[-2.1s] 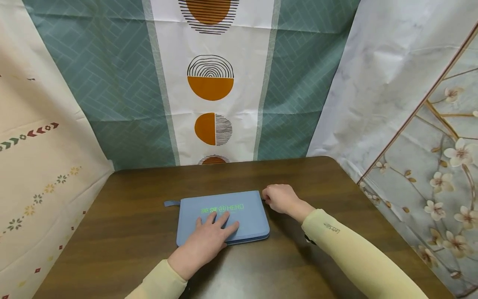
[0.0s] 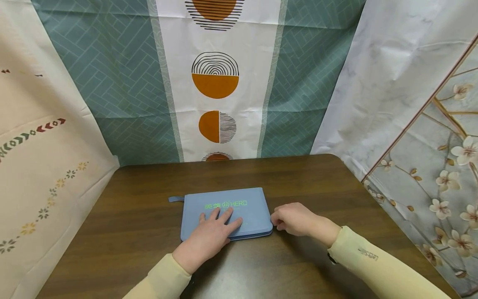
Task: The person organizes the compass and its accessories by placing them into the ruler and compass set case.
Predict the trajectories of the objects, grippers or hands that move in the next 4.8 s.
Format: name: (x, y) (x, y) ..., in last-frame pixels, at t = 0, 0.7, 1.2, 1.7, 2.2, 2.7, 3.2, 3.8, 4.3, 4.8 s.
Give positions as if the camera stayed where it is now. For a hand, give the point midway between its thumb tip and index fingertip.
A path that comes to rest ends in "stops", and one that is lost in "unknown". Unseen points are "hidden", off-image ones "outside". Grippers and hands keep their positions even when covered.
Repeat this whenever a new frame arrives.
left hand: (233, 232) (236, 234) (236, 234) (236, 231) (235, 237) (230, 242) (220, 235) (230, 240) (232, 242) (237, 240)
right hand: (280, 228) (279, 236) (275, 240) (272, 238) (275, 222) (275, 207) (273, 201) (268, 190) (260, 187) (258, 187)

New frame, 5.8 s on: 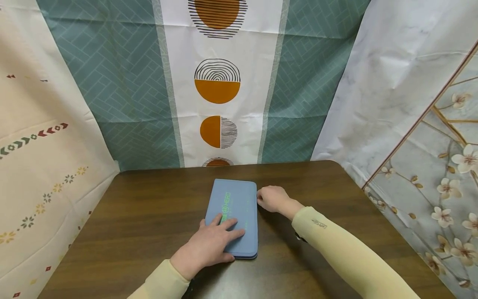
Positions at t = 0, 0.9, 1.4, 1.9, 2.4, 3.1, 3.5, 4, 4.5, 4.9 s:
right hand: (258, 202) (259, 214) (259, 220) (263, 228) (263, 239) (264, 249) (264, 252) (261, 256) (262, 257) (266, 251)

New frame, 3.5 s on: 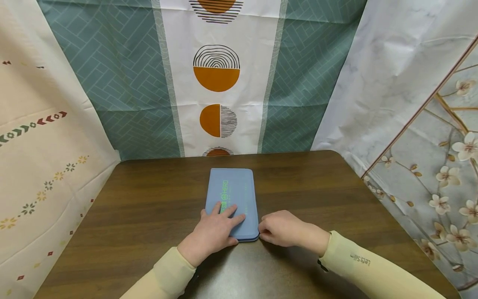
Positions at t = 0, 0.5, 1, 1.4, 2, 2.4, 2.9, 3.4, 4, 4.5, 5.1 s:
blue zippered case: (232, 203) (231, 203) (232, 202) (231, 202) (230, 200) (226, 200) (221, 198) (215, 200) stops
left hand: (239, 231) (239, 230) (239, 231) (240, 231) (235, 239) (232, 230) (241, 226) (245, 220) stops
right hand: (263, 238) (260, 242) (260, 242) (264, 237) (274, 221) (272, 211) (267, 198) (259, 190) (260, 194) (259, 203) (258, 212)

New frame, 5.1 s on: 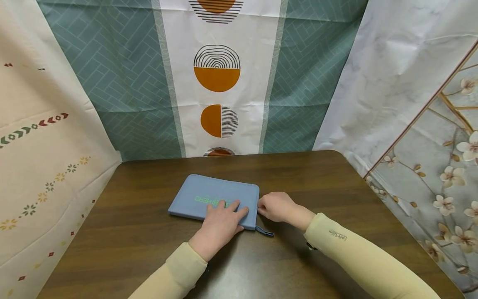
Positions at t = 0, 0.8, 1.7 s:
right hand: (260, 213) (260, 227) unknown

